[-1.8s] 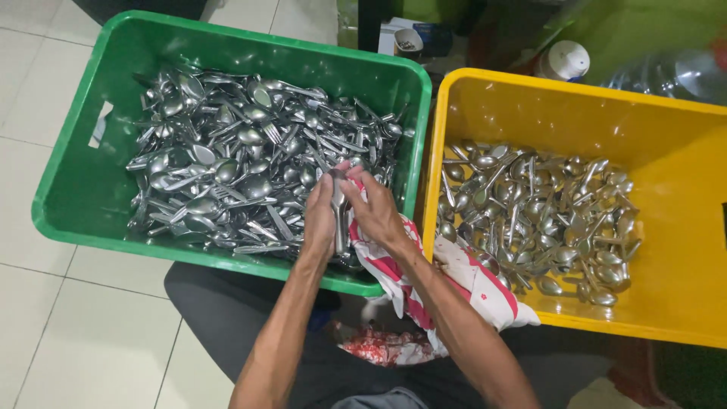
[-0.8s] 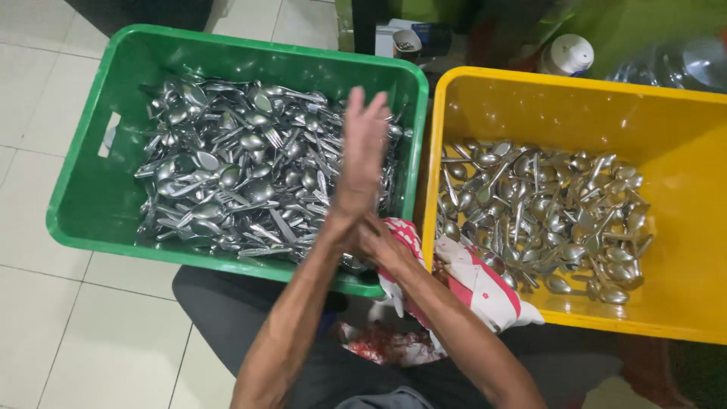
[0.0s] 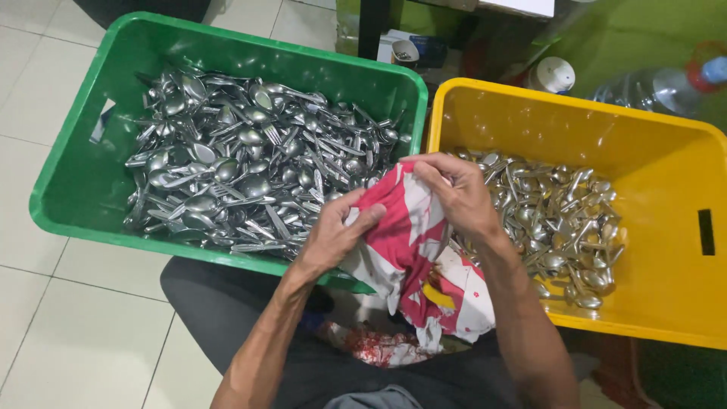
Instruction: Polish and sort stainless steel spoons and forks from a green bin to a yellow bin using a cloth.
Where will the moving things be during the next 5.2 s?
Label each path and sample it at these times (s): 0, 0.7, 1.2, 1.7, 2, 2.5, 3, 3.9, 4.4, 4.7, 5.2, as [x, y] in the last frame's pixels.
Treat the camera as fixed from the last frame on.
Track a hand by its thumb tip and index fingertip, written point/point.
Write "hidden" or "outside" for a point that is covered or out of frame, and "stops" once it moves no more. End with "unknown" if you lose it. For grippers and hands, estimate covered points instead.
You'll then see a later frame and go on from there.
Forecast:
red and white floral cloth: [409, 244] [431, 262] [429, 263] [518, 184] [414, 234] [407, 237] [410, 245] [422, 266] stops
steel spoon: hidden hidden hidden hidden hidden hidden [286, 157] [331, 170] [333, 170] [338, 174] [343, 185]
left hand: [391, 212]/[393, 209] [381, 199]/[393, 193] [432, 237]/[437, 223] [489, 323]/[493, 309] [348, 196]/[345, 191] [286, 129]/[279, 131] [288, 173]/[283, 171] [324, 193]/[328, 204] [323, 196]/[329, 207] [328, 200]/[334, 212] [332, 200]/[336, 210]
right hand: [416, 169]/[403, 162] [462, 223]/[450, 236] [429, 266]/[414, 214] [552, 71]/[546, 58] [395, 136]/[401, 119] [394, 138]/[389, 134] [398, 130]/[403, 135] [348, 180]/[341, 180] [343, 181]/[336, 180] [340, 178]/[334, 176] [357, 170]/[356, 164]

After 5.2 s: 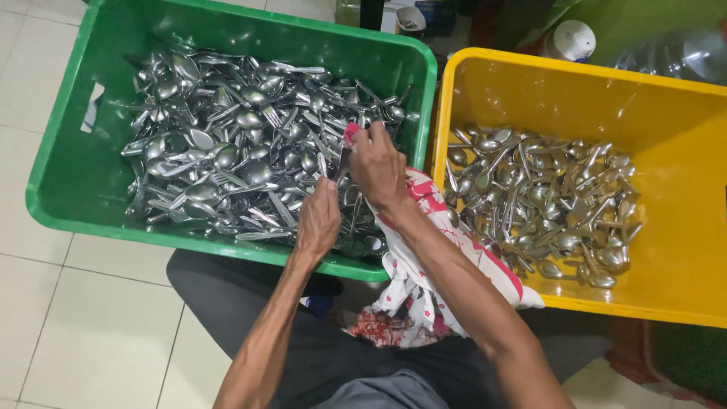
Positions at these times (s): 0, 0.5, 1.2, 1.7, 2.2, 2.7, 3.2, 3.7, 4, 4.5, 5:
red and white floral cloth: [426, 252] [421, 245] [419, 253] [424, 257] [423, 250] [418, 244] [423, 251] [423, 251] [415, 244] [412, 237] [419, 252]
steel spoon: [342, 168] [338, 157] [326, 133] [338, 144] [335, 160] [339, 154] [333, 155] [328, 168] [325, 160] [342, 117] [302, 128]
left hand: [331, 184]/[335, 195] [321, 171]/[320, 180] [338, 136]/[348, 137] [330, 169]/[342, 155] [322, 184]/[333, 171] [326, 172]/[325, 161] [333, 184]/[325, 164] [310, 188]/[315, 170] [311, 177]/[304, 146] [383, 196]/[373, 201] [305, 137]/[319, 135]
right hand: [357, 151]/[355, 145] [363, 143]/[365, 138] [349, 153]/[356, 166] [342, 159]/[332, 157] [349, 145]/[342, 144] [368, 136]/[362, 119] [341, 150]/[330, 138] [350, 150]/[338, 142] [349, 157]/[344, 149] [379, 130]/[377, 134] [349, 161]/[347, 155]

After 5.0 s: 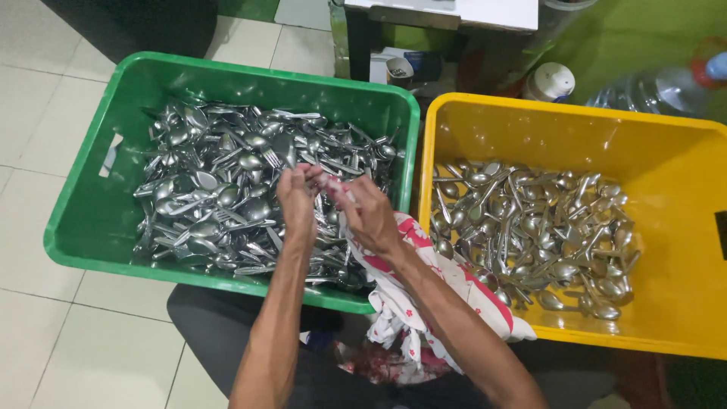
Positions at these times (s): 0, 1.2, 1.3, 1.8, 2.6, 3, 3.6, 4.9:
red and white floral cloth: [411, 278] [409, 275] [407, 278] [400, 278] [415, 283] [401, 270] [423, 280] [425, 288]
steel spoon: [298, 162] [337, 192] [341, 201] [332, 206] [316, 189] [336, 208] [455, 151] hidden
left hand: [301, 170]/[314, 168] [330, 218]/[324, 232] [329, 218]/[325, 221] [319, 170]/[344, 164] [303, 167]/[323, 163] [320, 174]/[340, 167] [366, 126]/[375, 117] [283, 190]/[280, 183]
right hand: [341, 192]/[340, 186] [349, 172]/[340, 169] [342, 178]/[340, 172] [337, 182]/[339, 185] [322, 204]/[319, 208] [360, 181]/[350, 176] [339, 221]/[337, 221] [334, 226]/[338, 236]

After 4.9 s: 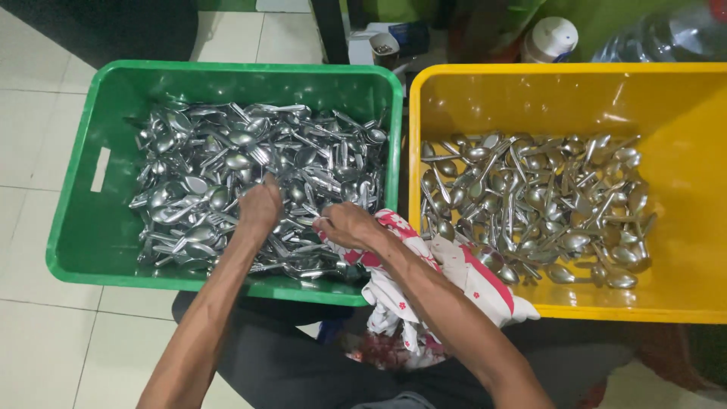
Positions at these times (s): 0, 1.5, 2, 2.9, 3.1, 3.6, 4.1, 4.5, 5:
red and white floral cloth: [423, 278] [413, 266] [416, 266] [403, 272] [395, 261] [395, 262] [407, 285] [398, 275] [396, 274]
steel spoon: hidden [318, 200] [322, 199] [296, 170] [305, 169] [332, 165] [325, 187] [341, 193] [356, 180]
left hand: [274, 194]/[271, 187] [304, 222]/[312, 232] [304, 224]/[314, 232] [291, 221]/[304, 222] [295, 219]/[311, 218] [324, 217]/[331, 228] [324, 196]/[334, 202] [334, 217]/[344, 223] [316, 228]/[329, 225]
right hand: [323, 226]/[330, 234] [324, 171]/[328, 169] [327, 179]/[332, 176] [325, 200]/[316, 198] [347, 180]/[340, 181] [331, 191]/[328, 178] [333, 206]/[338, 195] [334, 177]/[336, 187] [364, 146]/[365, 162]

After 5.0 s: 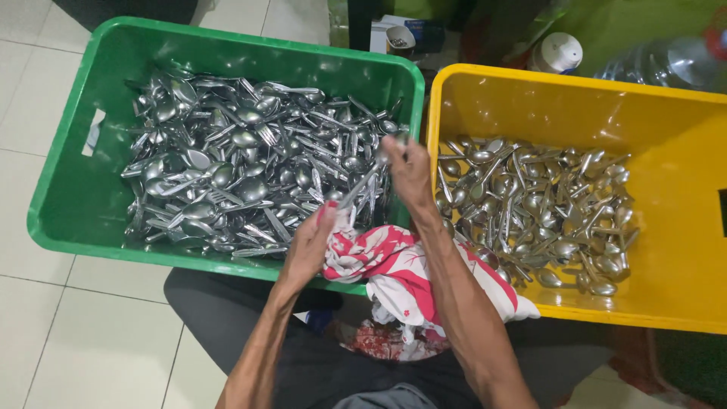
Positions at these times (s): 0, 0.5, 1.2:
red and white floral cloth: [403, 267] [412, 271] [384, 244]
right hand: [385, 138]/[383, 154] [345, 196]/[343, 192] [388, 266]/[378, 258]

